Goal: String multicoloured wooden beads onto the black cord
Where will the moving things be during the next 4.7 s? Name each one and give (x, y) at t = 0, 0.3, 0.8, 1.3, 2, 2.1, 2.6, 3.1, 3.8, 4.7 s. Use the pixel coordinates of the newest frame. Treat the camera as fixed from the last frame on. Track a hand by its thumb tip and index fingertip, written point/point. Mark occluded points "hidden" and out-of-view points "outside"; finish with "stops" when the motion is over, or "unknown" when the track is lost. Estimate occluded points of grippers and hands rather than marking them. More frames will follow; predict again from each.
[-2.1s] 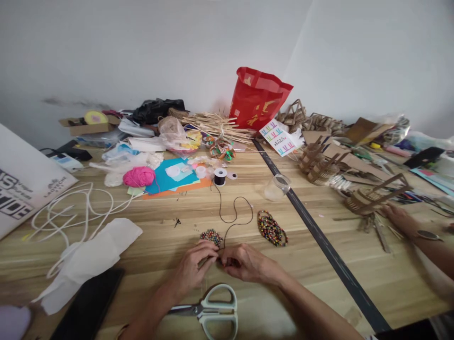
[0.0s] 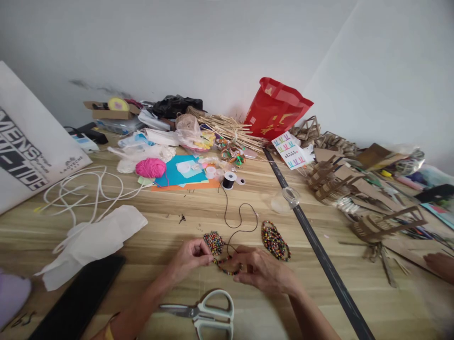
black cord strung with multicoloured beads: (227, 271) (228, 272) (225, 270) (215, 269) (211, 271) (212, 272) (221, 266) (224, 273) (220, 272) (220, 259)
left hand: (215, 258)/(208, 258) (213, 259)/(208, 260) (212, 258)/(207, 261) (213, 263)/(211, 267) (200, 265)/(199, 268) (199, 265)/(198, 268) (212, 256)/(205, 260) (221, 262)/(212, 264) (216, 258)/(209, 260) (188, 250)/(185, 257)
right hand: (235, 279)/(227, 271) (239, 249)/(234, 241) (223, 255)/(219, 255) (218, 274)/(218, 272) (214, 258)/(209, 259) (214, 256)/(210, 259) (221, 255)/(218, 255) (228, 255)/(227, 255) (227, 258)/(222, 249) (252, 246)/(251, 254)

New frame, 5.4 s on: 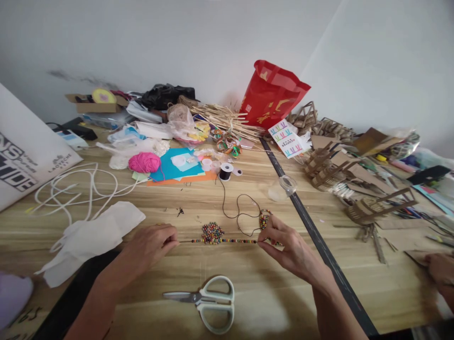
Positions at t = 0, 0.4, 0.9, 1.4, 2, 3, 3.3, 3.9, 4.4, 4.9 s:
black cord strung with multicoloured beads: (221, 241) (220, 258) (220, 261) (219, 264) (218, 266) (217, 245) (216, 248) (216, 246) (215, 239) (219, 244)
left hand: (175, 241)/(170, 249) (207, 248)/(202, 254) (223, 258)/(217, 260) (225, 259)/(214, 257) (221, 259)/(213, 260) (176, 244)/(175, 252) (175, 244)/(176, 250) (178, 245)/(180, 249) (182, 232)/(180, 239) (194, 229)/(187, 238)
right hand: (261, 241)/(259, 245) (235, 256)/(234, 259) (226, 256)/(224, 258) (232, 248)/(227, 243) (223, 260)/(218, 261) (253, 244)/(252, 245) (253, 246)/(251, 247) (253, 246)/(252, 247) (252, 244)/(251, 247) (246, 247)/(245, 249)

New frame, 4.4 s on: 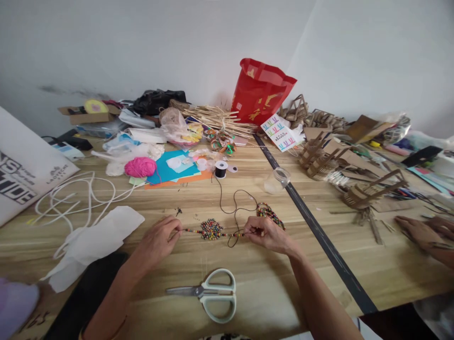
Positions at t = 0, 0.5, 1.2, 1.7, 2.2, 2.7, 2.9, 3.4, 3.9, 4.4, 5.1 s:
black cord strung with multicoloured beads: (213, 233) (216, 237) (213, 253) (215, 248) (215, 249) (213, 260) (213, 259) (215, 247) (212, 242) stops
left hand: (180, 230)/(179, 237) (190, 225)/(184, 234) (207, 240)/(194, 246) (217, 247)/(215, 238) (222, 240)/(218, 244) (218, 250)/(215, 255) (217, 247)/(214, 253) (215, 241)/(217, 245) (213, 236)/(210, 235) (214, 239)/(211, 240) (217, 242)/(214, 242)
right hand: (249, 235)/(248, 238) (242, 238)/(242, 241) (226, 250)/(223, 254) (220, 242)/(220, 246) (226, 234)/(226, 237) (250, 227)/(246, 225) (227, 243)/(223, 240) (221, 239)/(218, 243) (224, 235)/(225, 239) (214, 243)/(213, 241) (219, 236)/(220, 241)

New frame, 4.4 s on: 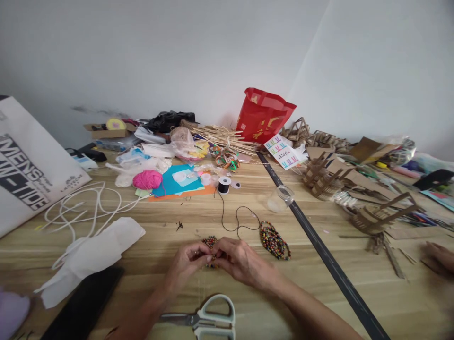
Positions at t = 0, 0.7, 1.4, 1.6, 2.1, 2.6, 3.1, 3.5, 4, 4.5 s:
black cord strung with multicoloured beads: (211, 263) (211, 263) (208, 263) (209, 267) (212, 272) (214, 274) (212, 271) (209, 269) stops
left hand: (215, 257)/(212, 258) (217, 261)/(215, 261) (214, 252)/(209, 256) (216, 258)/(210, 261) (220, 268)/(216, 270) (222, 271)/(214, 273) (218, 264)/(211, 267) (217, 257)/(211, 265) (217, 260)/(210, 264) (216, 268)/(207, 266)
right hand: (215, 262)/(213, 259) (220, 254)/(220, 259) (221, 257)/(216, 257) (219, 261)/(215, 263) stops

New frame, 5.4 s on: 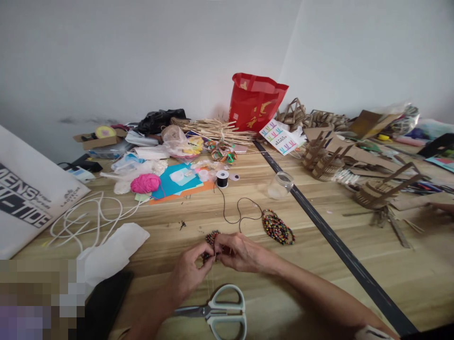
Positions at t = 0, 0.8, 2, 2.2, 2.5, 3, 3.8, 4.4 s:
black cord strung with multicoloured beads: (210, 257) (217, 263) (214, 256) (214, 264) (212, 263) (213, 263) (211, 258) (210, 263)
right hand: (223, 258)/(218, 257) (216, 256)/(214, 255) (219, 250)/(216, 251) (219, 254)/(213, 254) (219, 260)/(214, 261) (217, 258)/(220, 262) (217, 250)/(216, 255) (215, 253)/(213, 250)

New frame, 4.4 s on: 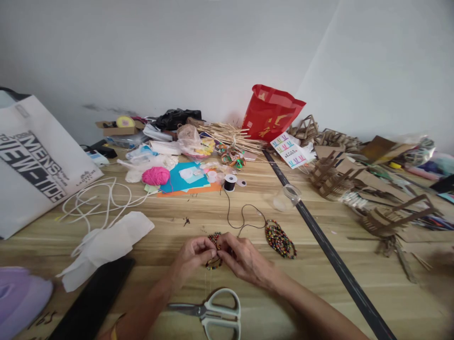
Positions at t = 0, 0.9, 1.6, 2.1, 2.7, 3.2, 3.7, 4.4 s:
black cord strung with multicoloured beads: (214, 262) (213, 257) (216, 252) (216, 252) (217, 253) (216, 253) (217, 257) (215, 258)
left hand: (221, 252)/(214, 256) (218, 249)/(214, 252) (217, 248)/(216, 249) (213, 248)/(216, 251) (212, 245)/(216, 248) (214, 246)/(216, 249) (219, 251)/(216, 252) (215, 249)/(215, 249)
right hand: (221, 253)/(219, 250) (218, 250)/(214, 252) (218, 247)/(215, 248) (218, 247)/(216, 250) (219, 245)/(217, 249) (217, 244)/(218, 247) (218, 248)/(219, 251) (218, 248)/(219, 253)

